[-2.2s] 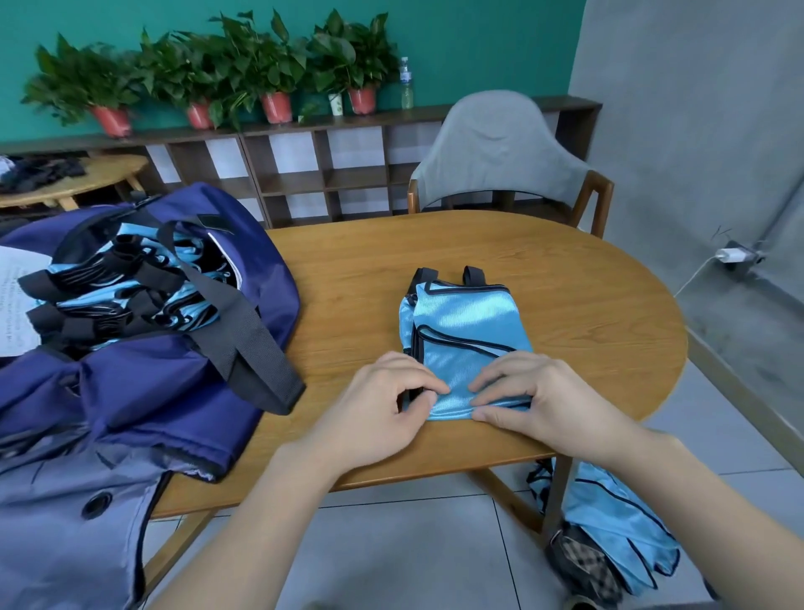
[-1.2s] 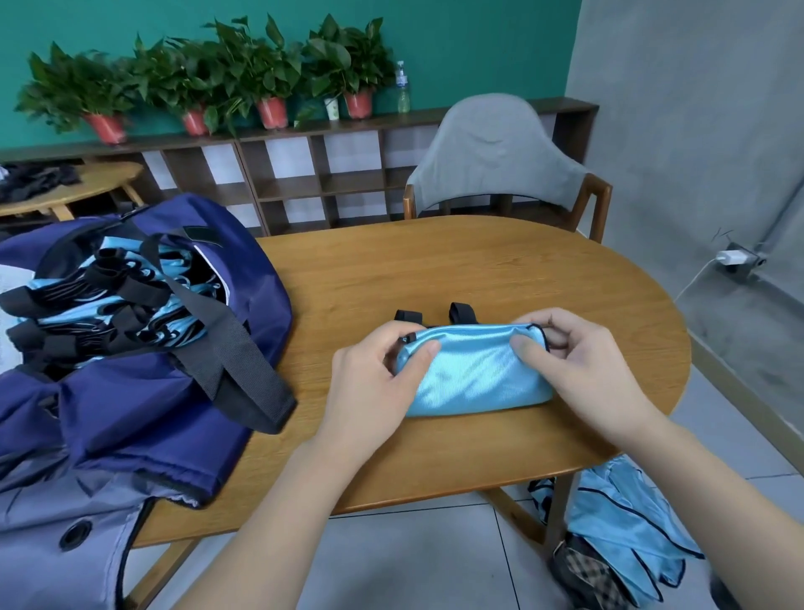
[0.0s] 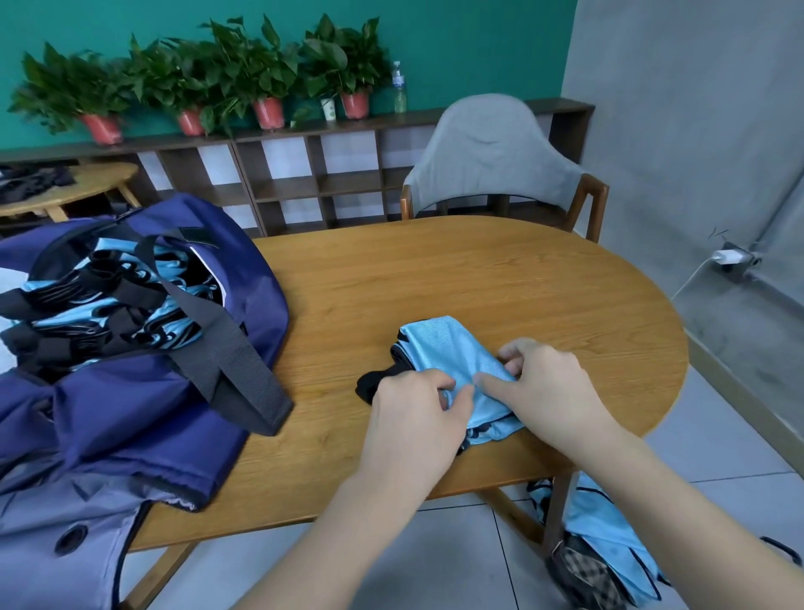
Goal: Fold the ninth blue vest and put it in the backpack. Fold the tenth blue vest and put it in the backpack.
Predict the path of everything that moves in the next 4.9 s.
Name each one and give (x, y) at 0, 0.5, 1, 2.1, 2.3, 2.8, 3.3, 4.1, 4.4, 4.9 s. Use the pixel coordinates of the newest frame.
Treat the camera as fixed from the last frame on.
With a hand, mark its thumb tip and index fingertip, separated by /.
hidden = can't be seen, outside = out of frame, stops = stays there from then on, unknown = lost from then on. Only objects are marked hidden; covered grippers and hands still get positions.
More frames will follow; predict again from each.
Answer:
light blue vest with black trim: (455, 375) (467, 383) (423, 365) (30, 176) (84, 235) (116, 269) (112, 262) (114, 257) (114, 257) hidden
left hand: (470, 381)/(455, 398) (434, 355)/(434, 331) (380, 352)/(402, 340) (36, 212)/(43, 177) (73, 264)/(93, 242) (93, 291)/(116, 278) (79, 273)/(85, 253) (25, 223)/outside (67, 255)/(38, 182) (245, 342)/(244, 284)
right hand: (476, 372)/(498, 355) (487, 375)/(477, 347) (464, 358)/(479, 335) (79, 171)/(78, 148) (118, 232)/(116, 213) (138, 270)/(155, 270) (131, 256)/(171, 215) (102, 190)/(145, 144) (120, 230)/(160, 192) (270, 339)/(295, 308)

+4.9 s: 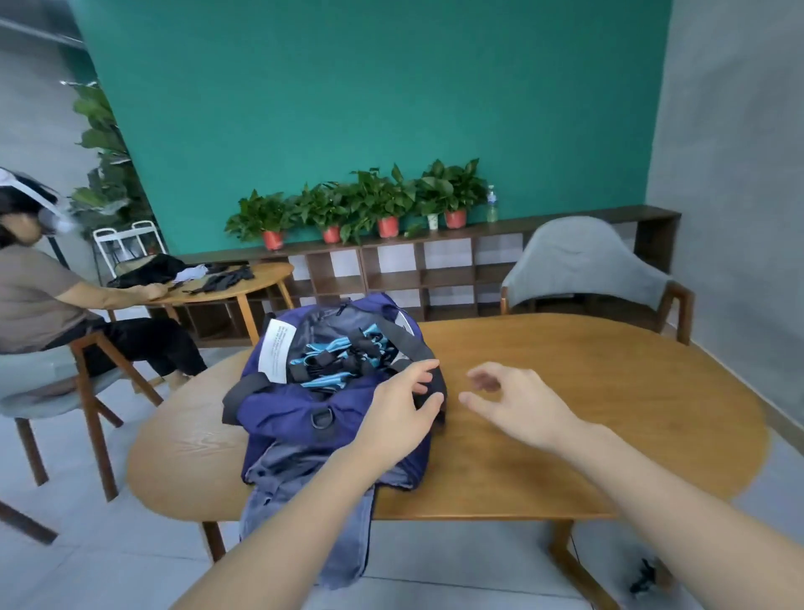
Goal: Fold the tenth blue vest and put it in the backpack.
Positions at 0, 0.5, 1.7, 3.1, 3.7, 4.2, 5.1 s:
light blue vest with black trim: outside outside outside outside outside (666, 273) (595, 357)
left hand: (439, 395)/(438, 362) (706, 549)/(714, 530) outside outside outside (567, 52)/(551, 55) (521, 242)/(509, 243)
right hand: (459, 393)/(466, 378) (748, 574)/(749, 567) outside outside outside (803, 62)/(777, 73) (621, 281)/(619, 285)

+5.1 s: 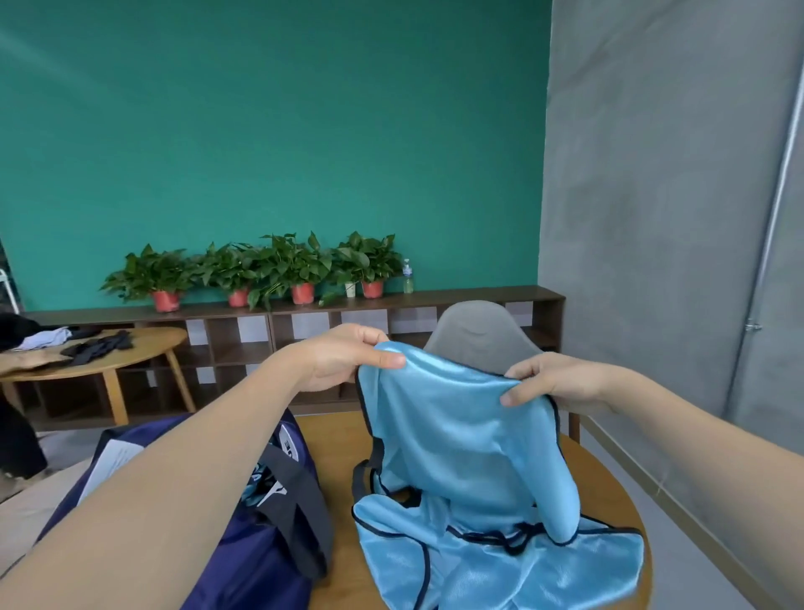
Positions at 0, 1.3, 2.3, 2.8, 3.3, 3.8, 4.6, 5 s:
light blue vest with black trim: (484, 491) (456, 572) (482, 536) (468, 534) (490, 514) (462, 515) (504, 547) (492, 507)
left hand: (405, 365)/(394, 364) outside (362, 489)/(370, 495) (393, 521)/(396, 520) (373, 484)/(387, 470) (465, 607)/(454, 587) (444, 534)/(425, 525) (386, 431)/(376, 435)
right hand: (505, 407)/(505, 406) outside (521, 484)/(523, 481) (460, 530)/(458, 529) (552, 483)/(545, 494) (514, 545)/(514, 539) (483, 533)/(504, 529) (544, 436)/(563, 440)

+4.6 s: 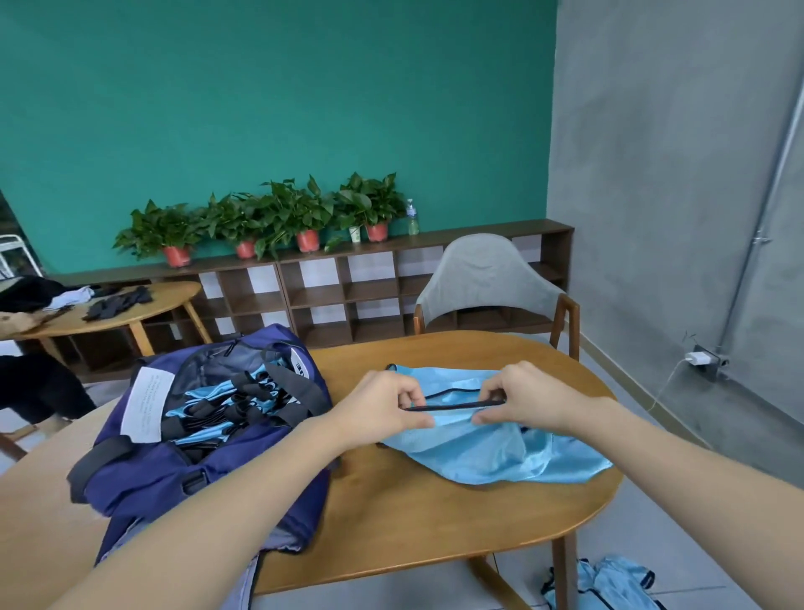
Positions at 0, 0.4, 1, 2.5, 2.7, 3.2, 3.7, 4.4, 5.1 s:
light blue vest with black trim: (490, 430) (480, 400) (469, 464) (476, 435) (482, 425) (483, 417) (482, 428) (482, 433) (484, 473)
left hand: (437, 422)/(420, 416) (383, 342)/(373, 345) (405, 503)/(395, 499) (445, 359)/(448, 358) (418, 344)/(426, 339) (399, 378)/(410, 372) (375, 471)/(403, 469) (388, 491)/(400, 484) (399, 566)/(384, 564)
right hand: (472, 421)/(491, 418) (530, 340)/(548, 343) (536, 474)/(558, 483) (477, 353)/(477, 356) (513, 337)/(508, 339) (557, 345)/(557, 342) (572, 465)/(566, 467) (563, 501)/(554, 477) (619, 536)/(615, 533)

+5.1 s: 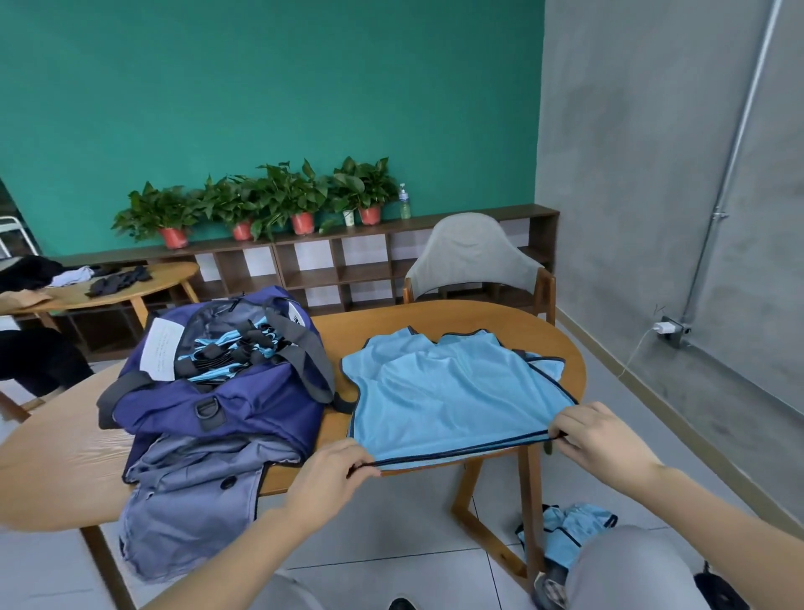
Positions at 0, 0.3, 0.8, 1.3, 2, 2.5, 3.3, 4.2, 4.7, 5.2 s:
light blue vest with black trim: (455, 396) (463, 372) (452, 298) (458, 250) (441, 295) (448, 338) (427, 201) (462, 383) (450, 364) (448, 385)
left hand: (381, 465)/(369, 468) (342, 326)/(351, 329) (291, 97)/(276, 94) (249, 51)/(237, 46) (308, 196)/(299, 187) (370, 256)/(362, 254) (330, 188)/(330, 185) (378, 384)/(374, 385) (368, 304)/(366, 312) (439, 381)/(433, 369)
right hand: (566, 447)/(561, 441) (579, 360)/(572, 357) (643, 119)/(636, 106) (680, 18)/(665, 21) (557, 153)/(561, 153) (502, 247)/(499, 248) (513, 168)/(513, 164) (560, 384)/(565, 386) (505, 294)/(508, 301) (462, 377)/(463, 366)

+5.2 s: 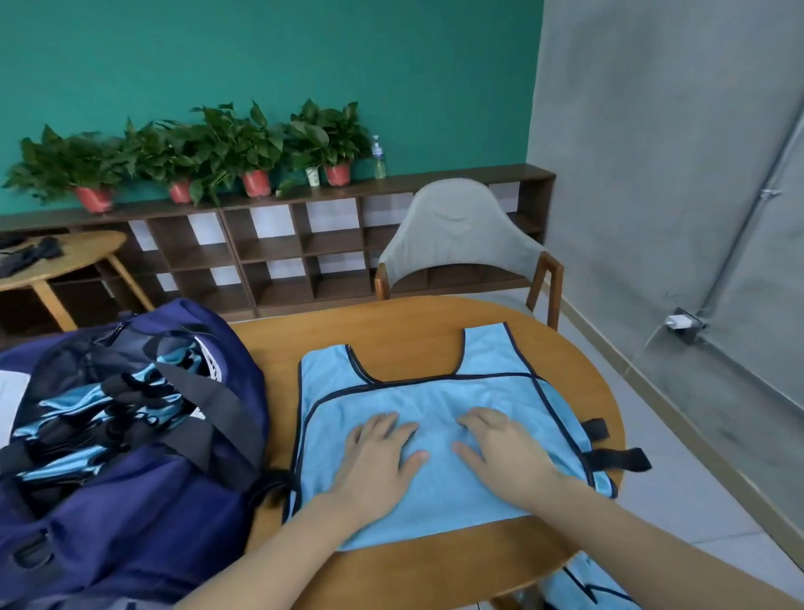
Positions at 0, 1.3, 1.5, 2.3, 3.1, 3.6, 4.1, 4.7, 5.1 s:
light blue vest with black trim: (437, 447) (438, 466) (438, 464) (444, 467) (428, 476) (426, 478) (427, 471) (446, 471) (447, 465)
left hand: (425, 448)/(415, 419) (574, 499)/(556, 447) (575, 500)/(556, 444) (611, 542)/(573, 465) (556, 459)/(538, 418) (563, 464)/(539, 416) (563, 466)/(539, 417) (355, 416)/(339, 398) (363, 408)/(352, 386)
right hand: (456, 437)/(457, 414) (618, 469)/(610, 458) (621, 458)/(608, 461) (622, 457)/(640, 503) (570, 414)/(582, 431) (569, 408)/(570, 415) (575, 416)/(572, 411) (486, 396)/(488, 374) (507, 393)/(510, 387)

